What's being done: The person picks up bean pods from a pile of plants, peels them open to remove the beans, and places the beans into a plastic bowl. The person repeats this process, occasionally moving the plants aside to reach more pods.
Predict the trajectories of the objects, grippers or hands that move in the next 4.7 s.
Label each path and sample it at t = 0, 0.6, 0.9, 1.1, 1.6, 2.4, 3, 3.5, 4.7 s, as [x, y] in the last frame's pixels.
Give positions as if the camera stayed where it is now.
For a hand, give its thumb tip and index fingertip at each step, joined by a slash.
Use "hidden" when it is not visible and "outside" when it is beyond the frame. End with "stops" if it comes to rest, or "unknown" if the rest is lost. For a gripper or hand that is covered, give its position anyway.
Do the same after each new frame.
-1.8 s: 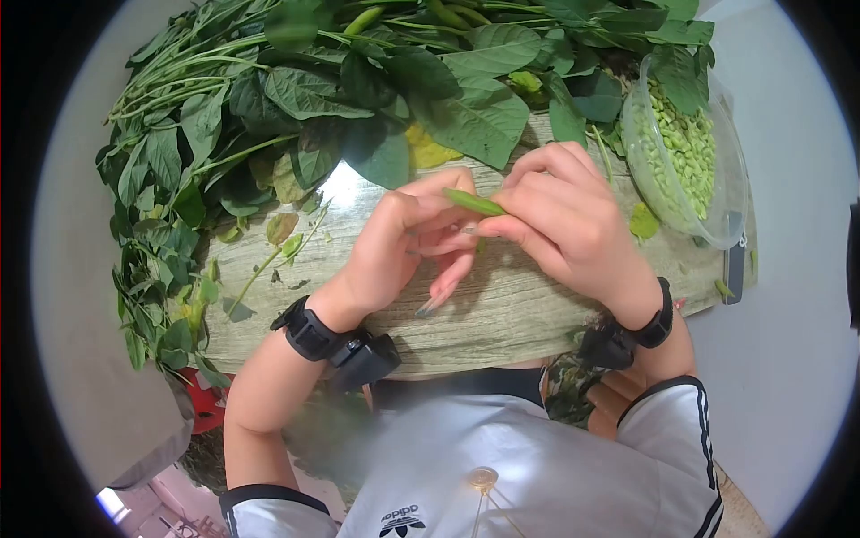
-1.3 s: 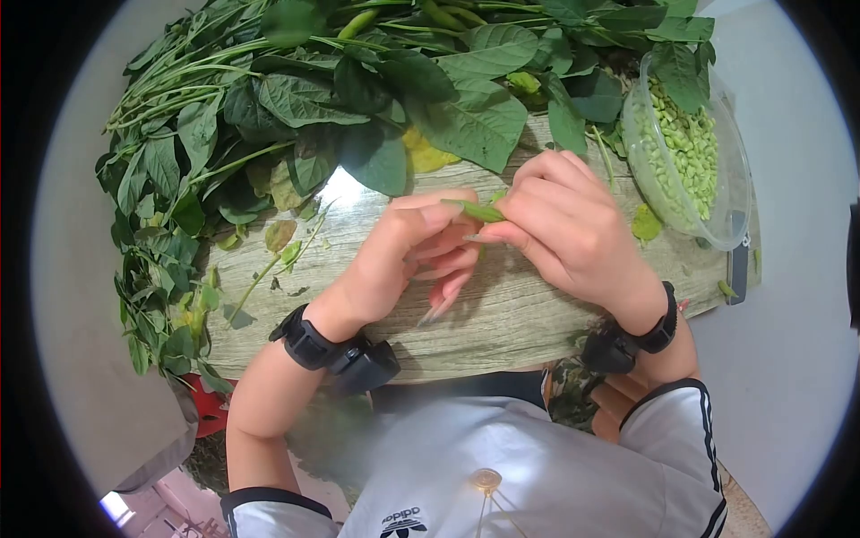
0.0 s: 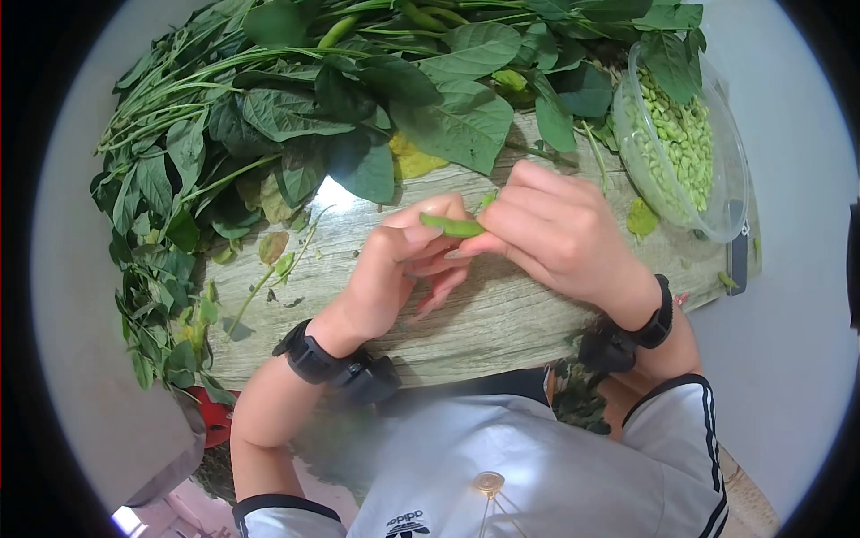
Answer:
green bean pod: [453, 225] [444, 214] [441, 216] [437, 214] [426, 202] [432, 212] [448, 181] [458, 194] hidden
left hand: [430, 218]/[461, 251] [428, 211]/[455, 239] [428, 212]/[446, 238] [420, 208]/[441, 231] [426, 202]/[449, 218] [433, 223]/[430, 249] [447, 184]/[446, 223] [433, 214]/[447, 218] [428, 186]/[455, 136]
right hand: [474, 251]/[501, 227] [467, 237]/[492, 231] [468, 235]/[491, 234] [461, 236]/[484, 233] [447, 210]/[474, 249] [459, 200]/[471, 263] [459, 220]/[455, 215] [479, 187]/[465, 241] [706, 130]/[728, 176]

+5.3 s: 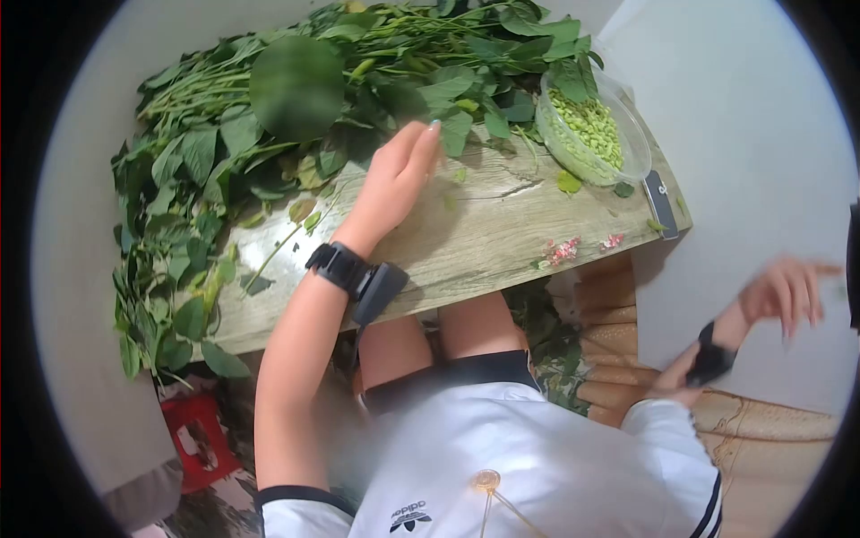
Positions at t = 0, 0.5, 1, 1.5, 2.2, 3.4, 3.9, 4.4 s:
shelled green beans: hidden [452, 151] [515, 143] [618, 139] hidden hidden hidden hidden
left hand: [434, 131]/[432, 158] [440, 136]/[456, 160] [470, 158]/[488, 194] [467, 147]/[489, 208] [461, 155]/[485, 176] [444, 138]/[461, 136] [451, 150]/[467, 153] [417, 124]/[431, 128]
right hand: [818, 294]/[834, 264] [473, 177]/[468, 133] [499, 145]/[493, 133] [625, 103]/[620, 119] [613, 108]/[613, 119] [626, 120]/[626, 137] [558, 107]/[535, 98] [369, 72]/[359, 57]

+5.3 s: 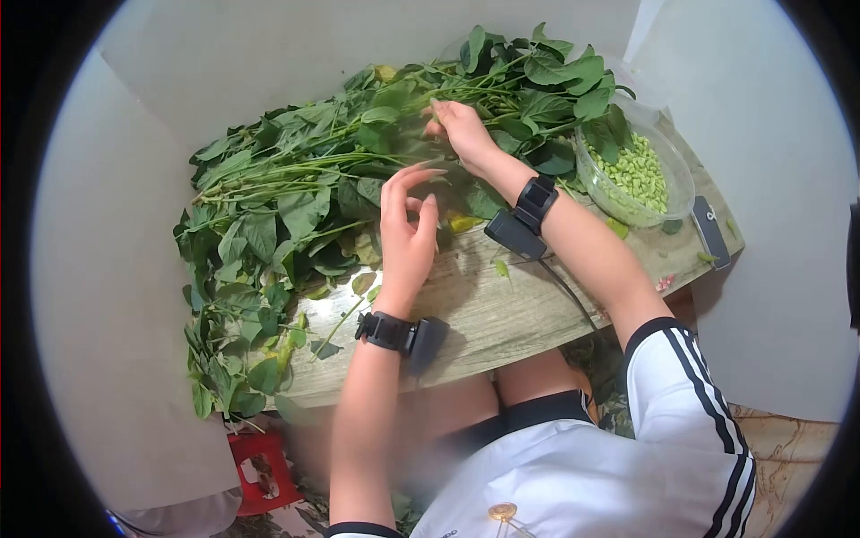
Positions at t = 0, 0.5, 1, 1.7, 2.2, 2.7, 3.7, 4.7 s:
green bean pod: [430, 118] [465, 197] [473, 213] [471, 219] [468, 221] [460, 220] [485, 218] hidden
left hand: [433, 200]/[433, 174] [449, 197]/[473, 224] [466, 215]/[482, 232] [464, 219]/[486, 220] [464, 224]/[482, 223] [452, 221]/[477, 222] [473, 220]/[483, 225] [493, 237]/[496, 261]
right hand: [428, 103]/[421, 116] [475, 196]/[452, 181] [490, 221]/[480, 204] [491, 229]/[479, 208] [486, 231]/[476, 211] [481, 230]/[470, 213] [486, 206]/[484, 153] [485, 225]/[467, 176]

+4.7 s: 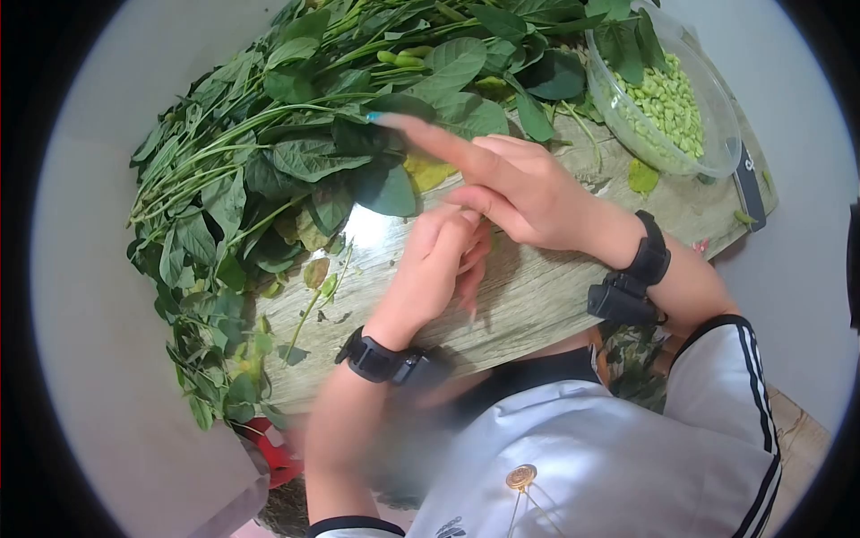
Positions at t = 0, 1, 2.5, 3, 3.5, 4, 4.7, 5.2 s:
green bean pod: [408, 62] [408, 62] [408, 62] [405, 63] [403, 47] [419, 46] [427, 55] [443, 51]
left hand: [471, 208]/[478, 240] [453, 209]/[475, 221] [436, 209]/[453, 155] [440, 209]/[462, 173] [437, 205]/[457, 183] [443, 203]/[462, 179] [431, 209]/[449, 176] [453, 134]/[415, 74]
right hand: [455, 195]/[407, 130] [846, 226]/[851, 267] [707, 18]/[687, 34] [402, 65]/[411, 49] [407, 56]/[406, 35] [416, 37]/[410, 40] [429, 34]/[415, 46] [445, 26]/[425, 48]

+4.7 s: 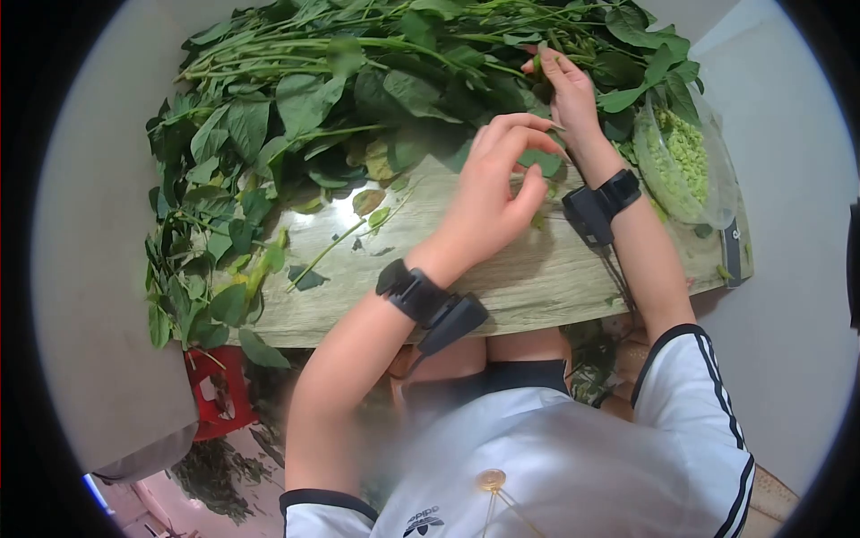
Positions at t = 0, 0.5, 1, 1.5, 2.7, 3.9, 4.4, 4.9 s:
green bean pod: [539, 63] [550, 66] [570, 67] [542, 187] [538, 188] [511, 191] [510, 184] [523, 193]
left hand: [529, 170]/[551, 151] [531, 130]/[527, 73] [538, 126]/[539, 93] [486, 174]/[506, 178] [531, 174]/[528, 206] [504, 183]/[521, 203] [506, 186]/[517, 198] [536, 195]/[541, 198]
right hand: [547, 49]/[528, 53] [558, 49]/[534, 58] [583, 48]/[560, 48] [579, 140]/[563, 117] [549, 194]/[551, 178] [534, 208]/[548, 190] [528, 192]/[545, 188] [546, 177]/[534, 171]

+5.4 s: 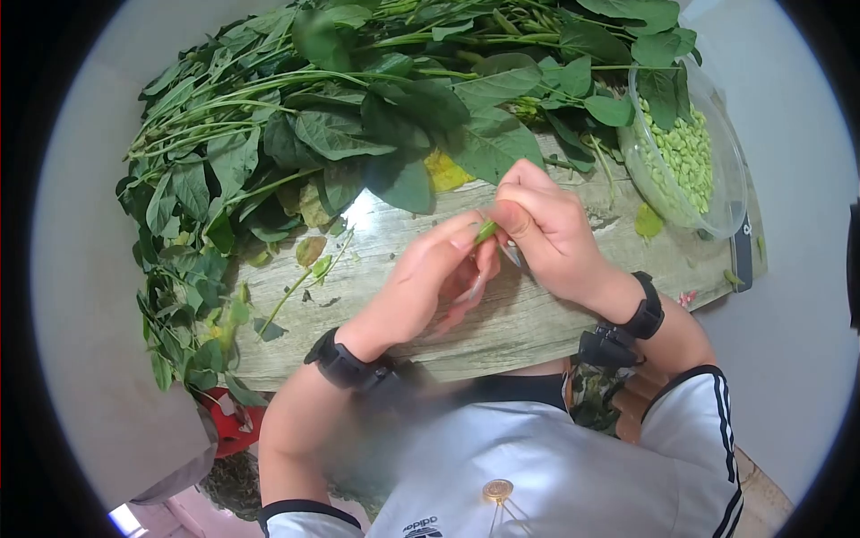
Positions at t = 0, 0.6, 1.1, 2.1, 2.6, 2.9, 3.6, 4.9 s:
green bean pod: [485, 231] [482, 235] [469, 238] [470, 248] [483, 221] [472, 227] [473, 232] [498, 289]
left hand: [469, 222]/[495, 259] [461, 229]/[483, 270] [444, 207]/[470, 266] [462, 222]/[484, 266] [475, 220]/[491, 241] [457, 209]/[486, 231] [472, 232]/[466, 267] [489, 293]/[481, 325]
right hand: [487, 215]/[471, 213] [487, 223]/[481, 224] [478, 246]/[483, 236] [485, 227]/[477, 225] [485, 205]/[486, 237] [487, 210]/[488, 236] [490, 234]/[494, 228] [516, 313]/[522, 307]

